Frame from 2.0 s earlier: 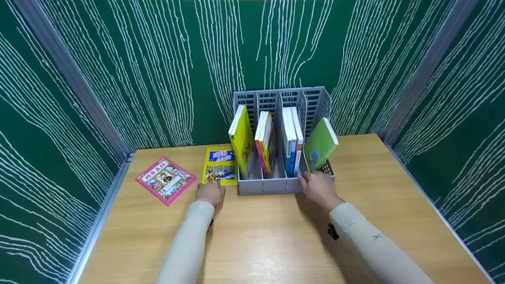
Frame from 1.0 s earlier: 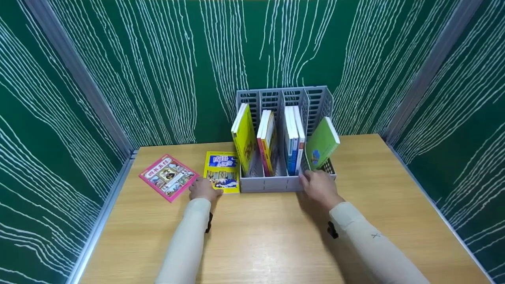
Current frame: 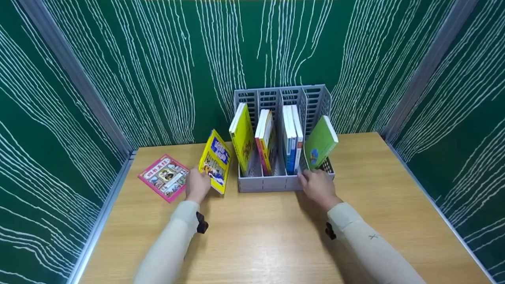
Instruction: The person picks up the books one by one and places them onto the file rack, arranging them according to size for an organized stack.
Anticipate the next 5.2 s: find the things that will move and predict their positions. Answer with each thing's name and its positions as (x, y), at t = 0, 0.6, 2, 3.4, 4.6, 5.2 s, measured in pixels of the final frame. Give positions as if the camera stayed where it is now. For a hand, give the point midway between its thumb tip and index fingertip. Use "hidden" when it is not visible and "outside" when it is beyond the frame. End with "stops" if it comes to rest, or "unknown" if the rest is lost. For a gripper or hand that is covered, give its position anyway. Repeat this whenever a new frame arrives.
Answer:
yellow book with blue title: (215, 162) (208, 141) (261, 145) (324, 130) (330, 132) (319, 137)
left hand: (213, 169) (208, 159) (250, 166) (262, 176) (256, 178) (256, 179)
right hand: (311, 174) (313, 166) (288, 157) (342, 137) (340, 141) (331, 146)

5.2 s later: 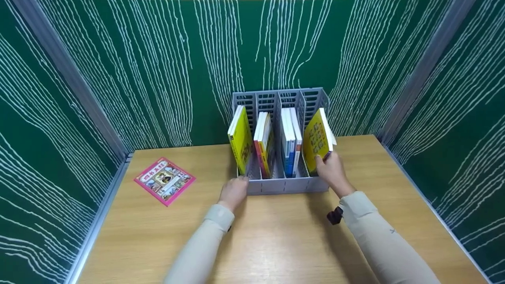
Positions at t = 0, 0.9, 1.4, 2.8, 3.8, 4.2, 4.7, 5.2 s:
pink book: (165, 181) (165, 181) (165, 181) (165, 179) (192, 185) (196, 188) (196, 188) (201, 188)
left hand: (255, 181) (254, 182) (254, 181) (186, 190) (204, 206) (206, 204) (203, 200) (203, 199)
right hand: (329, 149) (323, 150) (325, 151) (309, 175) stops

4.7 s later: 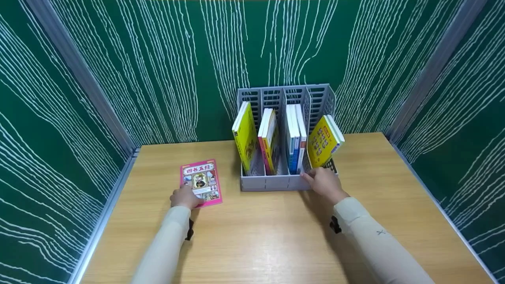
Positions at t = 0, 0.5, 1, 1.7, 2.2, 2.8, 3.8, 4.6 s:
pink book: (200, 183) (205, 184) (214, 180) (215, 170) (210, 145) (245, 133) (285, 149) (338, 130)
left hand: (207, 195) (208, 194) (209, 187) (215, 178) (216, 161) (239, 157) (275, 165) (263, 169)
right hand: (313, 175) (313, 174) (313, 174) (315, 171) (323, 153) (305, 150) (307, 151) (358, 136)

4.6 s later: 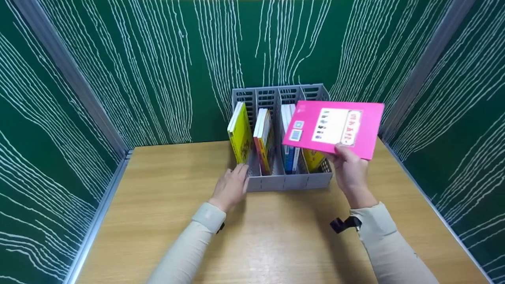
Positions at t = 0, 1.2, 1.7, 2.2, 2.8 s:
pink book: (334, 129) (324, 139) (312, 137) (310, 136) (313, 139)
right hand: (352, 135) (333, 147) (323, 145) (319, 144) (325, 148)

